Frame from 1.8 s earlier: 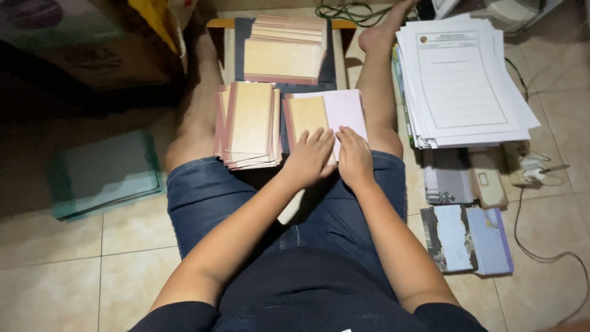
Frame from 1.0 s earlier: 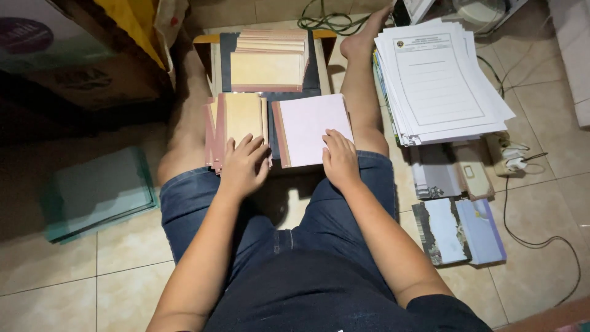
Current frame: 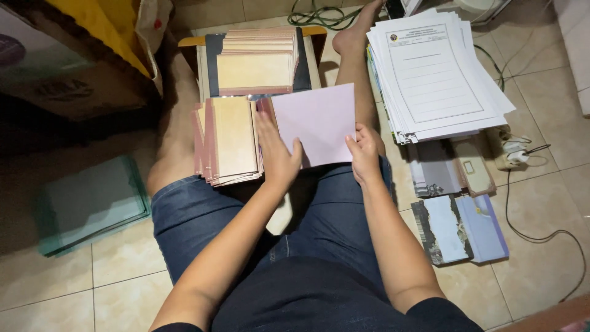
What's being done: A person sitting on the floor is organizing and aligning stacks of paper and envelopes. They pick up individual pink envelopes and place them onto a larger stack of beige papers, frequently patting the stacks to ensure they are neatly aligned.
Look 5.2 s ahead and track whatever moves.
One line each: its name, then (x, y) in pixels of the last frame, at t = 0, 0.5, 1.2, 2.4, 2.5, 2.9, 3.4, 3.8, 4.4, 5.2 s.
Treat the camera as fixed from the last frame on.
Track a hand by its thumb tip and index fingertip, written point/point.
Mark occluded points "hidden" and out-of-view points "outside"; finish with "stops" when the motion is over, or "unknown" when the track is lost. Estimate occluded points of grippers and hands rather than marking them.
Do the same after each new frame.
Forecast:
folded beige card with maroon border: hidden hidden hidden (308, 126) (307, 125) (311, 125) (288, 130) stops
left hand: (296, 140)/(264, 112) (280, 137)/(274, 131) (286, 138)/(279, 132) (316, 126)/(309, 117) (312, 121)/(311, 115) (312, 125)/(308, 118) (298, 122)/(274, 95) (303, 135)/(307, 117) (301, 127)/(302, 107) (300, 126)/(296, 106)
right hand: (347, 136)/(348, 125) (344, 141)/(351, 131) (340, 138)/(340, 126) (323, 147)/(320, 129) (314, 153)/(313, 133) (314, 153)/(320, 130) (302, 156)/(305, 138) (319, 153)/(307, 136) (318, 143)/(307, 123) (319, 145)/(306, 125)

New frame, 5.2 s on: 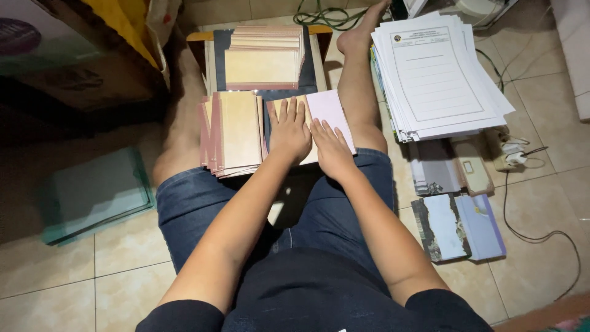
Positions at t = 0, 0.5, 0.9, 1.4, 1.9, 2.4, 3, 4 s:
right hand: (324, 145)/(311, 124) (320, 138)/(313, 118) (319, 135)/(315, 115) (317, 134)/(314, 113) (320, 139)/(315, 121) (324, 147)/(318, 129) (326, 145)/(313, 127) (317, 129)/(312, 110)

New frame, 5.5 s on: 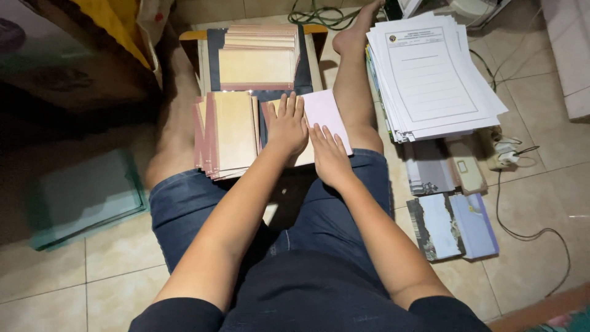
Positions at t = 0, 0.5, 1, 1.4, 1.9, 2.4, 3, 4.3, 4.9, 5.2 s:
folded beige card with maroon border: (288, 131) (286, 131) (287, 134) (286, 128) (286, 129) (285, 130) (283, 131) (293, 142) (233, 127) (230, 131)
left hand: (302, 119)/(301, 99) (301, 122)/(299, 102) (303, 128)/(302, 109) (305, 130)/(302, 109) (305, 131)/(303, 111) (304, 129)/(301, 109) (305, 137)/(300, 116) (304, 173)/(315, 149) (254, 168)/(256, 143) (308, 156)/(303, 136)
right hand: (319, 149)/(311, 129) (317, 144)/(309, 125) (316, 140)/(308, 122) (313, 131)/(307, 112) (317, 137)/(309, 117) (316, 137)/(309, 121) (312, 138)/(306, 118) (314, 111)/(312, 93) (335, 130)/(344, 114) (335, 133)/(346, 119)

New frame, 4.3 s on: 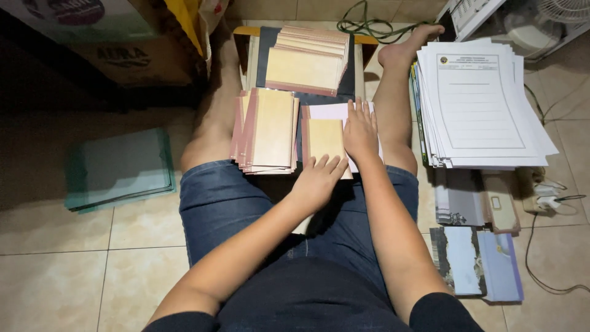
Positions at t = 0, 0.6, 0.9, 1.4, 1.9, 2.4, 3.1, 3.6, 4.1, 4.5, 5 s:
folded beige card with maroon border: (326, 148) (271, 124) stops
folded beige card with maroon border: hidden hidden hidden (339, 136) (341, 126) (348, 133) (327, 131) (318, 133) stops
left hand: (331, 179)/(347, 158) (283, 166)/(290, 143) (338, 163)/(335, 143) (347, 150)/(351, 142) (345, 126)/(345, 139) (344, 129)/(342, 137) (328, 119)/(330, 113) (332, 129)/(328, 115) (337, 136)/(339, 131) (337, 134)/(337, 112) (336, 128)/(338, 109)
right hand: (350, 120)/(351, 102) (367, 142)/(379, 128) (366, 145)/(380, 133) (369, 148)/(377, 143) (348, 155)/(347, 137) (374, 157)/(371, 129) (337, 153)/(341, 133) (343, 156)/(341, 137) (345, 156)/(339, 145) (347, 158)/(340, 143) (347, 151)/(342, 130)

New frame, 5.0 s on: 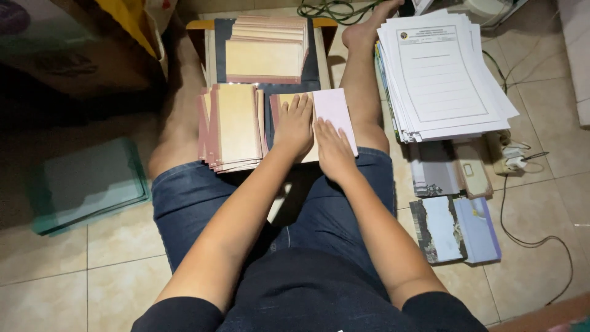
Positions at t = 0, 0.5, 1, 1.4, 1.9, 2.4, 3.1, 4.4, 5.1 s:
left hand: (311, 121)/(310, 100) (307, 119)/(311, 100) (305, 131)/(305, 107) (308, 127)/(308, 105) (309, 135)/(310, 110) (310, 131)/(307, 110) (307, 126)/(306, 107) (308, 124)/(307, 104) (309, 121)/(310, 103)
right hand: (323, 143)/(316, 122) (321, 149)/(316, 130) (322, 151)/(312, 130) (317, 132)/(312, 112) (319, 129)/(314, 108) (320, 132)/(312, 110) (318, 137)/(314, 115) (351, 129)/(348, 120) (306, 201)/(318, 201)

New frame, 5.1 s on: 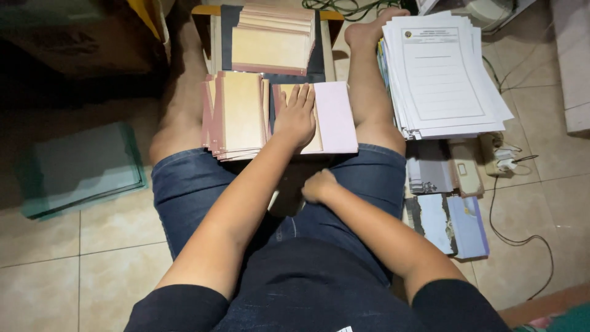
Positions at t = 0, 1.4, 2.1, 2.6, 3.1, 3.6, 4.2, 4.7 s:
right hand: (301, 191)/(313, 192) (363, 25)/(387, 13) (365, 25)/(381, 29) (363, 26)/(381, 27) (363, 25)/(380, 24) (333, 137)/(323, 133) (319, 124)/(313, 103) (320, 131)/(317, 111)

